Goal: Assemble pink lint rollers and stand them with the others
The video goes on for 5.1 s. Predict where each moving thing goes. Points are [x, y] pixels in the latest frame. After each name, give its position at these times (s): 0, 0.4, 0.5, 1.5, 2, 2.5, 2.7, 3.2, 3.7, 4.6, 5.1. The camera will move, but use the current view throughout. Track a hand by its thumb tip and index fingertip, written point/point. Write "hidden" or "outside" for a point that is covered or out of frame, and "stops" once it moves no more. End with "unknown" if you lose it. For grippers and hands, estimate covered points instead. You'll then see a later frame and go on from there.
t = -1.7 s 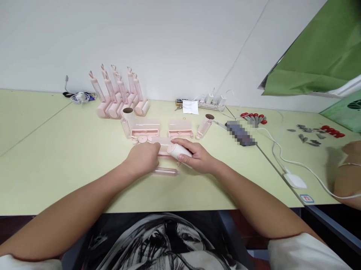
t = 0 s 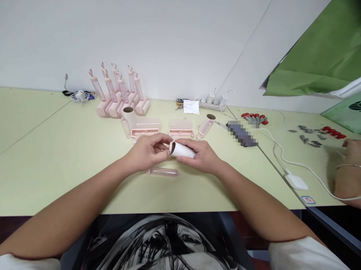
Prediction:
white adhesive roll: [183, 150] [190, 141] [190, 140] [176, 140] [176, 140] [175, 138] [174, 136] [179, 131] [149, 140] [146, 139] [146, 138]
round pink end cap: [170, 148] [159, 132] [151, 135] hidden hidden hidden hidden [167, 152] [190, 144] [189, 145] [190, 141]
round pink end cap: hidden hidden hidden hidden hidden [189, 149] [190, 146] [176, 170] hidden hidden hidden
left hand: [170, 154]/[172, 143] [157, 131]/[161, 127] [150, 126]/[157, 127] [167, 137]/[163, 138] [167, 137]/[163, 138] [166, 136]/[162, 137] [165, 134]/[161, 136] [168, 134]/[167, 138] [143, 122]/[132, 134] [150, 134]/[139, 139] [152, 133]/[144, 137]
right hand: [177, 159]/[173, 143] [184, 144]/[183, 133] [185, 143]/[183, 132] [192, 148]/[176, 134] [191, 150]/[177, 133] [189, 151]/[183, 140] [192, 151]/[183, 133] [168, 160]/[163, 160] [188, 147]/[198, 150] [188, 150]/[194, 151] [189, 143]/[196, 147]

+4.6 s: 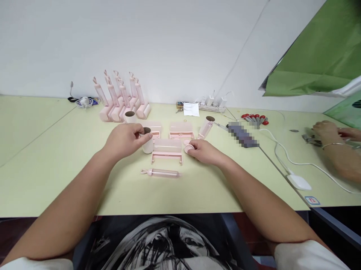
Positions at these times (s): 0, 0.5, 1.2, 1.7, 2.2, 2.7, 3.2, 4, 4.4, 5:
round pink end cap: [189, 147] [190, 143] [183, 152] [189, 146] [179, 165] [170, 170] [161, 176] stops
translucent pink handle tube: [166, 173] [166, 173] [166, 173] [166, 173] [164, 161] [157, 144] [157, 143] [160, 137] [161, 138] [166, 161]
pink handle cap with loop: [147, 172] [147, 172] hidden hidden hidden [139, 166] [140, 165] [164, 161] [176, 156] [174, 159]
left hand: [151, 136]/[140, 142] [153, 136]/[145, 140] [169, 153]/[170, 147] [173, 175]/[165, 171] [158, 169]/[160, 166] [160, 148]/[157, 147] [159, 147]/[158, 145] [164, 141]/[159, 138] [157, 135]/[149, 122] [174, 164]/[171, 161]
right hand: [188, 151]/[195, 153] [189, 145]/[196, 148] [180, 152]/[186, 157] [183, 148]/[188, 151] [176, 168]/[180, 170] [156, 180]/[161, 179] [164, 174]/[161, 174] [168, 165]/[164, 161] [170, 159]/[175, 167] [174, 159]/[181, 170]

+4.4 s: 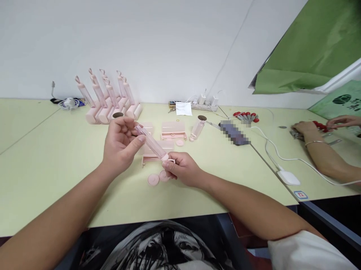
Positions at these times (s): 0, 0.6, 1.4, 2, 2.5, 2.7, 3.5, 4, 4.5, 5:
translucent pink handle tube: [151, 141] [157, 165] [157, 166] [157, 169] [157, 171] [157, 171] [157, 167] [148, 150] [154, 140] [147, 156]
pink handle cap with loop: [168, 160] [166, 162] [167, 164] [167, 167] [167, 168] [167, 168] [170, 164] [173, 157] [176, 156] [172, 160]
left hand: [146, 138]/[137, 124] [166, 167]/[163, 164] [167, 170]/[161, 168] [167, 173]/[163, 173] [167, 175]/[163, 174] [167, 175]/[163, 175] [169, 172]/[171, 166] [144, 133]/[145, 129] [151, 140]/[134, 142] [156, 169]/[152, 166]
right hand: [161, 163]/[167, 170] [165, 162]/[173, 173] [167, 163]/[176, 173] [166, 166]/[175, 175] [167, 167]/[175, 177] [168, 169]/[175, 178] [171, 166]/[177, 173] [174, 157]/[180, 166] [180, 160]/[176, 167] [174, 164]/[176, 168]

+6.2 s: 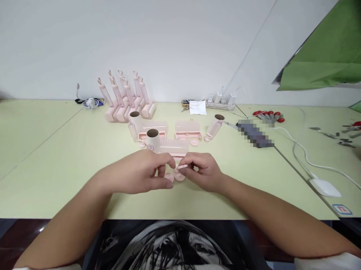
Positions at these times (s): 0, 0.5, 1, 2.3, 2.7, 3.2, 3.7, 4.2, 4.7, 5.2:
white adhesive roll: [153, 140] [153, 140] [153, 140] [153, 140] [155, 141] [155, 141] [147, 123] [142, 175] [162, 192] [169, 176]
round pink end cap: [179, 175] [179, 175] [179, 175] [179, 175] [179, 175] [179, 175] [180, 177] [183, 171] [187, 164] [192, 155]
pink handle cap with loop: [179, 169] [134, 165] [142, 162] [146, 157] [146, 157] [146, 157] [146, 157] [146, 157] [146, 157] hidden
left hand: [171, 184]/[169, 176] [137, 166]/[127, 169] [142, 164]/[131, 162] [148, 137]/[148, 137] [148, 140]/[152, 136] [150, 141]/[152, 137] [142, 125]/[135, 121] [151, 169]/[159, 154] [174, 198]/[184, 186] [181, 174]/[176, 155]
right hand: [181, 168]/[181, 170] [186, 162]/[184, 161] [186, 161]/[184, 162] [181, 175]/[178, 176] [182, 178]/[180, 178] [186, 181]/[189, 185] [183, 180]/[186, 184] [182, 188]/[181, 184] [185, 188]/[181, 186] [192, 161]/[196, 161]

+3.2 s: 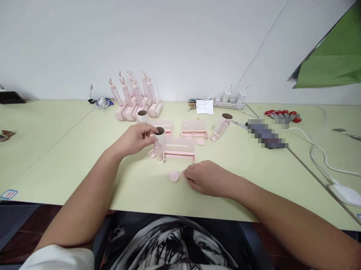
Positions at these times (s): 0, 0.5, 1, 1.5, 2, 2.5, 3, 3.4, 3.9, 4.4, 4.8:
white adhesive roll: [160, 139] [153, 120] [145, 169] [165, 188] [172, 172] [175, 172] [177, 169] [174, 168] [154, 150] [157, 139] [168, 140]
round pink end cap: [173, 176] [173, 176] [173, 176] hidden hidden hidden hidden hidden hidden [179, 172] [186, 163]
round pink end cap: [185, 174] [184, 174] [187, 169] [191, 161] [196, 152] [190, 159] [189, 151] [185, 149] [147, 121] [140, 121] [150, 127]
left hand: [156, 138]/[158, 135] [148, 122]/[142, 118] [156, 163]/[164, 150] [178, 194]/[188, 183] [185, 171]/[180, 152] [186, 169]/[183, 148] [182, 160]/[182, 142] [179, 157]/[183, 146] [141, 128]/[143, 125] [143, 130]/[139, 115] [157, 138]/[150, 119]
right hand: [190, 179]/[193, 183] [187, 178]/[191, 182] [186, 186]/[186, 182] [190, 186]/[185, 183] [196, 158]/[201, 159] [192, 170]/[191, 158] [200, 168]/[208, 138] [197, 163]/[198, 143] [175, 192]/[167, 180] [178, 179]/[171, 168] [188, 169]/[186, 151]

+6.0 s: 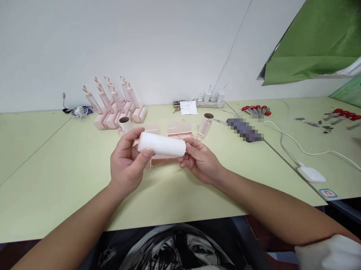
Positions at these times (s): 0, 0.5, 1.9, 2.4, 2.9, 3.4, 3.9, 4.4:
white adhesive roll: [162, 146] [176, 157] [174, 165] [154, 162] [161, 169] [169, 174] [159, 162] [160, 149]
round pink end cap: [186, 149] [194, 145] [181, 148] [160, 139] [169, 147] [174, 154] [157, 142] [152, 132]
round pink end cap: [140, 142] [156, 168] hidden hidden hidden hidden hidden hidden
pink roller housing with clear lid: [165, 160] [165, 160] [165, 160] [165, 160] [178, 150] [174, 146] [174, 165] [172, 161]
left hand: [150, 149]/[143, 131] [175, 172]/[172, 154] [179, 177]/[182, 160] [157, 175]/[153, 132] [164, 182]/[161, 141] [174, 192]/[170, 151] [171, 170]/[152, 139] [167, 148]/[151, 132]
right hand: [185, 144]/[181, 143] [195, 136]/[187, 138] [187, 179]/[185, 143] [174, 163]/[169, 159] [176, 166]/[175, 167] [181, 165]/[175, 167] [171, 173]/[170, 168] [173, 159]/[167, 158]

